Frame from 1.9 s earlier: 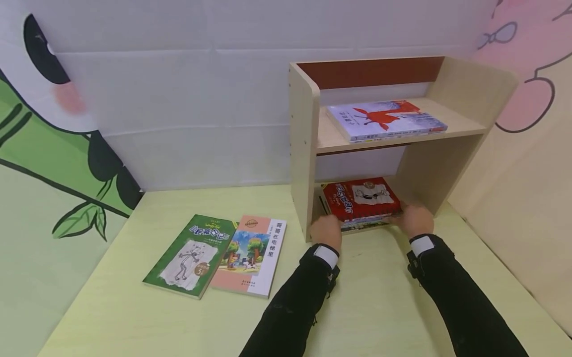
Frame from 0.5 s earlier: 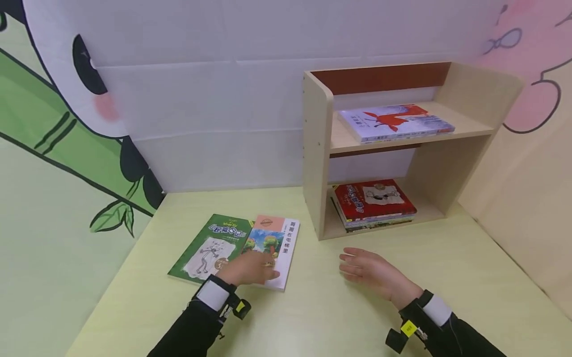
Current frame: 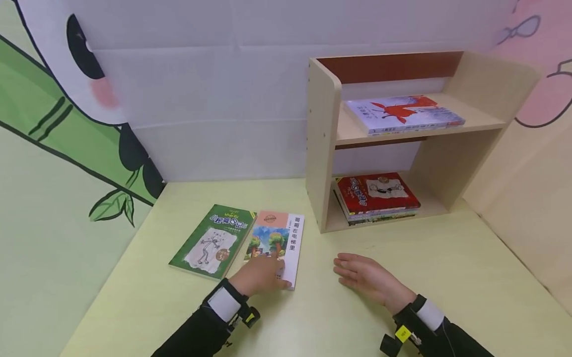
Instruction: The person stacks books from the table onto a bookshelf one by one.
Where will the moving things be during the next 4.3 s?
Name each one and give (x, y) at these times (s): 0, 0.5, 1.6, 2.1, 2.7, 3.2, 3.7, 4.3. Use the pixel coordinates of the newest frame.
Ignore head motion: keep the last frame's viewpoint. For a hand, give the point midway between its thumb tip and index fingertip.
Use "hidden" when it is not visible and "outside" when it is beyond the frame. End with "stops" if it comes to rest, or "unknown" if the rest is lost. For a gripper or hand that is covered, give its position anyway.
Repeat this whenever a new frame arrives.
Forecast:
pink and white illustrated book: (272, 248) (299, 278) (300, 281) (304, 284) (321, 286) (332, 300) (334, 311) (311, 258)
left hand: (280, 280) (304, 322) (271, 258) (277, 265) (280, 254) (283, 236) (303, 271) (263, 237)
right hand: (332, 258) (328, 262) (329, 262) (326, 262) (328, 257) (327, 268) (323, 277) (354, 242)

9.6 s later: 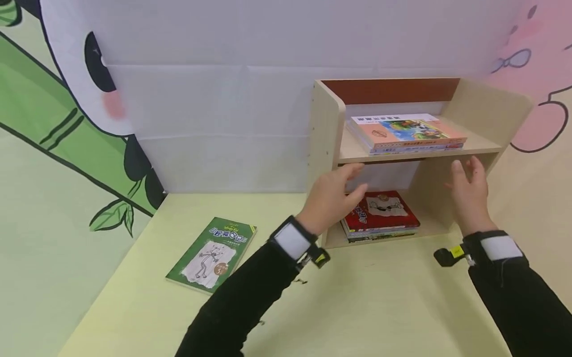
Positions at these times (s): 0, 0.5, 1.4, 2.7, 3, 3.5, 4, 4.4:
green Wimpy Kid book: (213, 254) (219, 257) (225, 253) (305, 275) (311, 280) (324, 283) (334, 301) (338, 279)
left hand: (353, 175) (231, 228) (202, 247) (273, 255) (279, 262) (263, 237) (291, 254) (296, 244)
right hand: (452, 159) (417, 231) (407, 246) (329, 261) (332, 263) (341, 261) (341, 271) (346, 253)

